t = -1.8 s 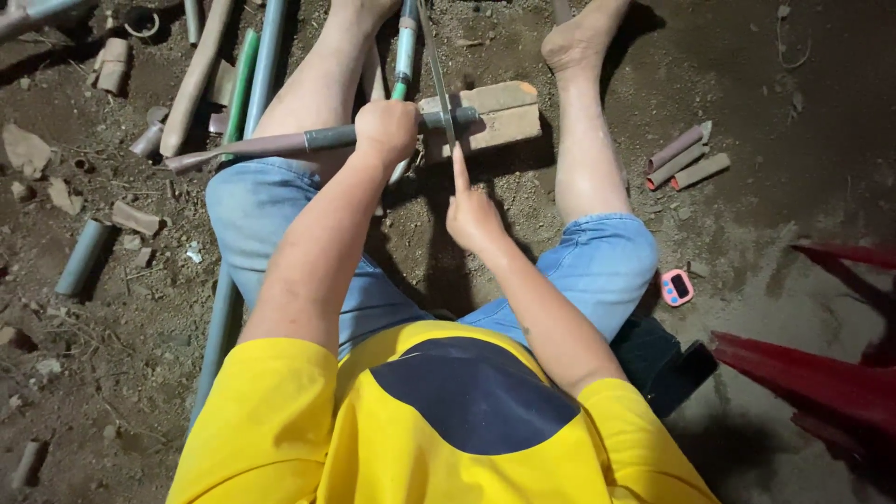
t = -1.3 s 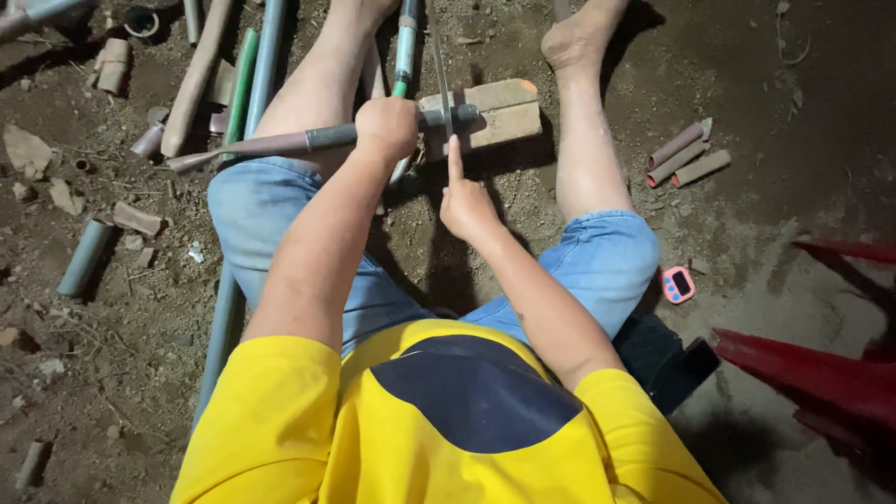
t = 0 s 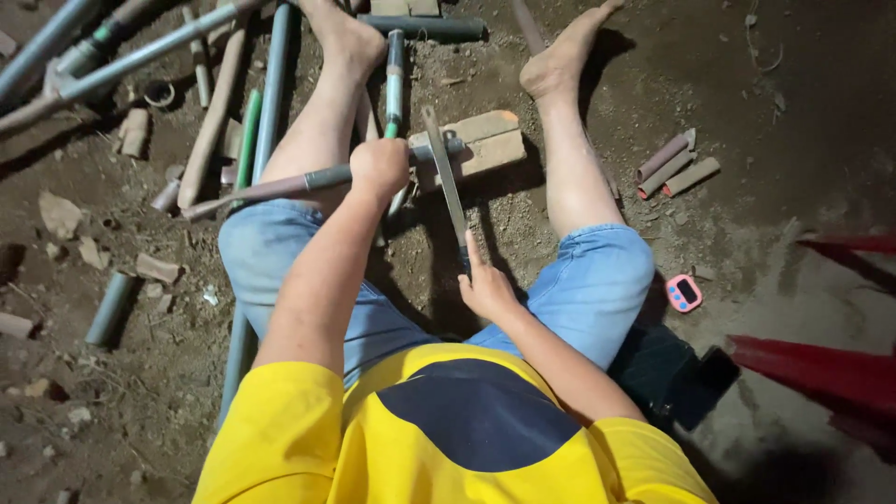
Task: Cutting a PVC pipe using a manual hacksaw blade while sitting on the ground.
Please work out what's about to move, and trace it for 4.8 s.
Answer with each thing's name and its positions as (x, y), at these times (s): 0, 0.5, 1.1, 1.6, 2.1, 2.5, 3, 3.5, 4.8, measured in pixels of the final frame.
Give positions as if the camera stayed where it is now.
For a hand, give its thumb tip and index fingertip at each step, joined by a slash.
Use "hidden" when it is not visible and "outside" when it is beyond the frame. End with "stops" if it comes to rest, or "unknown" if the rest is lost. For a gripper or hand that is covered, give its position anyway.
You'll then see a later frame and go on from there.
hand saw blade with black handle: (448, 185) (462, 188) (446, 180) (445, 184) (442, 175) (441, 161) (431, 148) (426, 141) (433, 154)
left hand: (393, 160)/(393, 164) (417, 162)/(395, 159) (420, 171)/(393, 161) (422, 173)/(394, 164) (392, 168)/(388, 170) (393, 167)/(391, 168) (392, 163)/(390, 167) (389, 163)/(389, 166) (394, 169)/(392, 173)
right hand: (462, 279)/(469, 231) (483, 264)/(487, 244) (482, 258)/(479, 218) (478, 265)/(475, 220) (476, 265)/(475, 217) (469, 237)/(462, 191) (462, 233)/(461, 186) (459, 225)/(453, 181) (462, 240)/(457, 193)

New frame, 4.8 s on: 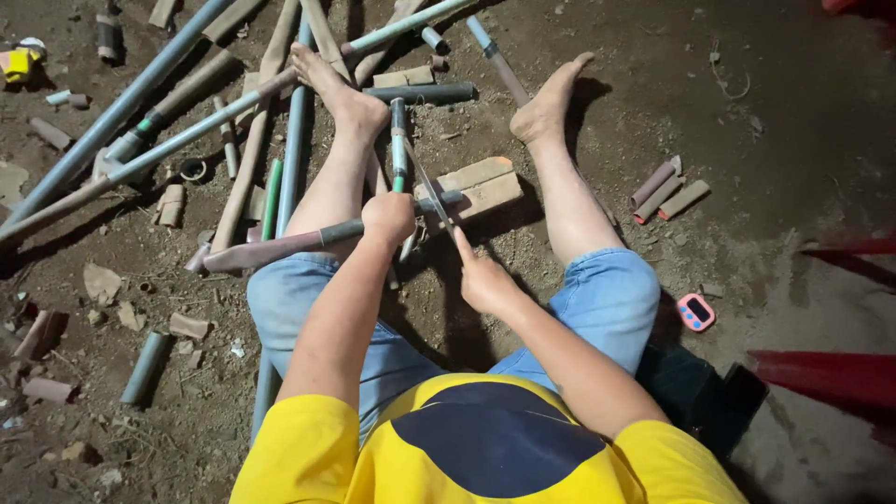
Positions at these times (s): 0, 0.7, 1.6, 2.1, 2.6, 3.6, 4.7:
hand saw blade with black handle: (434, 196) (452, 225) (443, 189) (440, 186) (433, 200) (444, 227) (442, 223)
right hand: (467, 273)/(460, 229) (488, 299)/(479, 254) (471, 269)/(464, 216) (471, 266)/(463, 214) (463, 273)/(461, 226) (476, 298)/(472, 248) (475, 304)/(474, 255)

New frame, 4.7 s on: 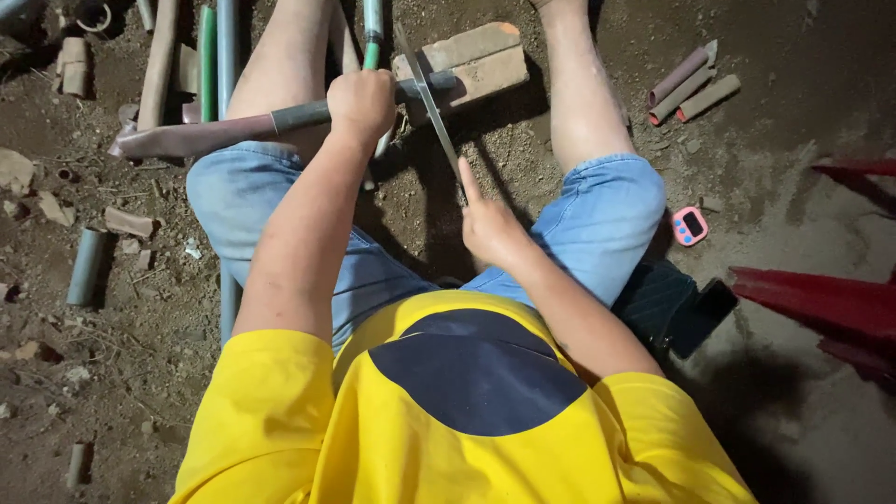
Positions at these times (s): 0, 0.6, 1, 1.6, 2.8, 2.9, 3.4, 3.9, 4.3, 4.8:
hand saw blade with black handle: (433, 112) (433, 110) (432, 110) (432, 110) (547, 100) (464, 134) (455, 122) (431, 104) stops
right hand: (467, 212)/(468, 155) (463, 207)/(467, 150) (459, 205)/(463, 149) (461, 211)/(466, 156) (506, 179)/(520, 151) (473, 190)/(481, 175) (470, 193)/(469, 188) (466, 200)/(466, 152) (461, 202)/(461, 153) (463, 208)/(465, 159)

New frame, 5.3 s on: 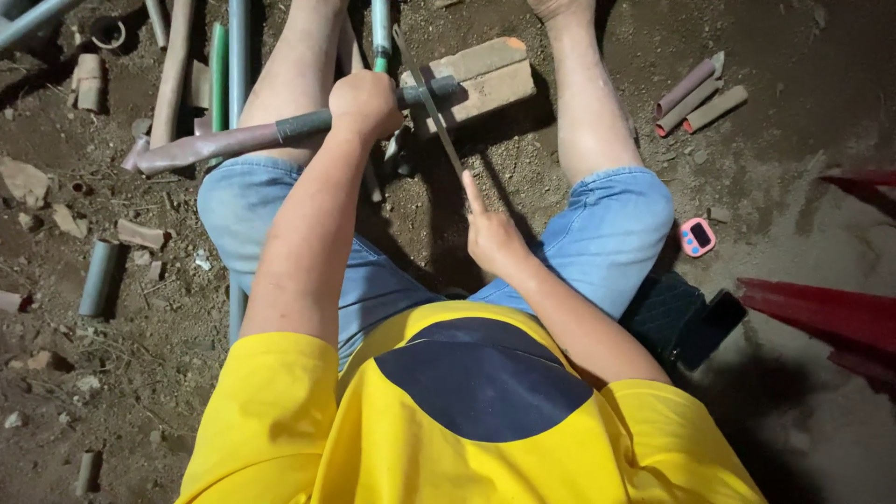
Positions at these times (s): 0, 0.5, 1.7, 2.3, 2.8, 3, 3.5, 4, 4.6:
hand saw blade with black handle: (437, 118) (441, 111) (438, 120) (443, 128) (438, 112) (438, 121) (435, 123) (424, 81) (432, 101)
left hand: (380, 109)/(376, 105) (381, 114)/(377, 110) (384, 113)/(378, 109) (381, 108)/(376, 110) (403, 119)/(376, 106) (384, 117)/(375, 108) (377, 115)/(373, 111) (380, 106)/(379, 110) (382, 104)/(381, 109)
right hand: (473, 219)/(474, 170) (478, 216)/(474, 162) (474, 220)/(475, 171) (469, 232)/(472, 183) (471, 214)/(470, 164) (476, 218)/(475, 170) (467, 219)/(467, 173) (451, 192)/(455, 138) (458, 205)/(456, 150)

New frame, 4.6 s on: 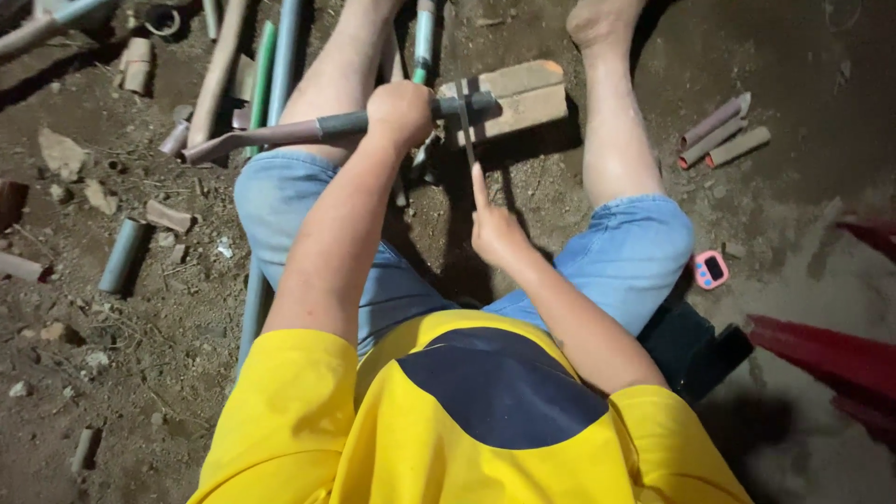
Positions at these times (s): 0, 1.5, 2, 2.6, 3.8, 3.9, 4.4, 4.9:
hand saw blade with black handle: (463, 115) (465, 109) (462, 109) (460, 101) (464, 116) (453, 81) (465, 119) (469, 133)
right hand: (478, 218)/(482, 164) (485, 207)/(478, 142) (482, 215)/(483, 155) (481, 206)/(487, 153) (481, 218)/(488, 165) (469, 185)/(476, 128) (482, 222)/(489, 170) (487, 238)/(495, 188)

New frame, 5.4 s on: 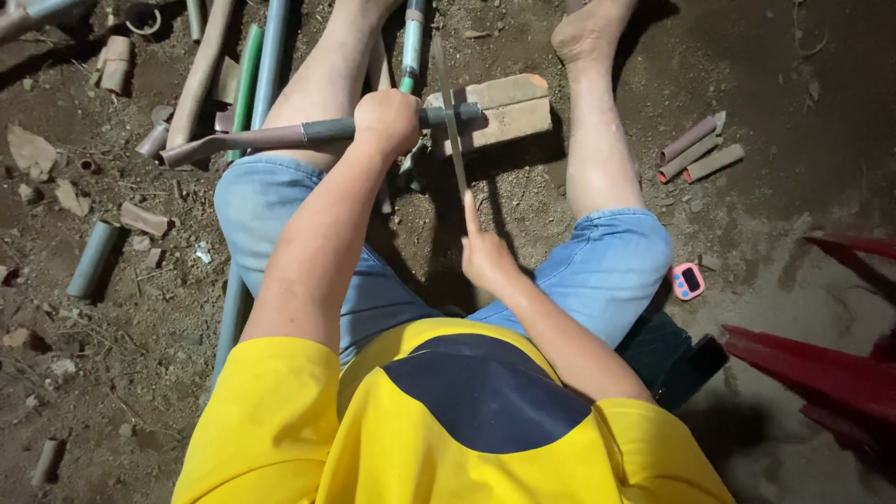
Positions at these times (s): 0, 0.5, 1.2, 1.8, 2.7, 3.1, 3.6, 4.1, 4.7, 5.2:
hand saw blade with black handle: (454, 133) (448, 93) (454, 137) (455, 140) (448, 80) (452, 138) (452, 142) (446, 121) (448, 130) (443, 103)
right hand: (466, 241)/(474, 190) (457, 203)/(462, 150) (464, 246)/(468, 195) (463, 248)/(467, 199) (454, 182)/(458, 129) (463, 241)/(467, 196) (461, 246)/(467, 202) (455, 216)/(460, 164) (457, 223)/(461, 174) (453, 197)/(457, 139)

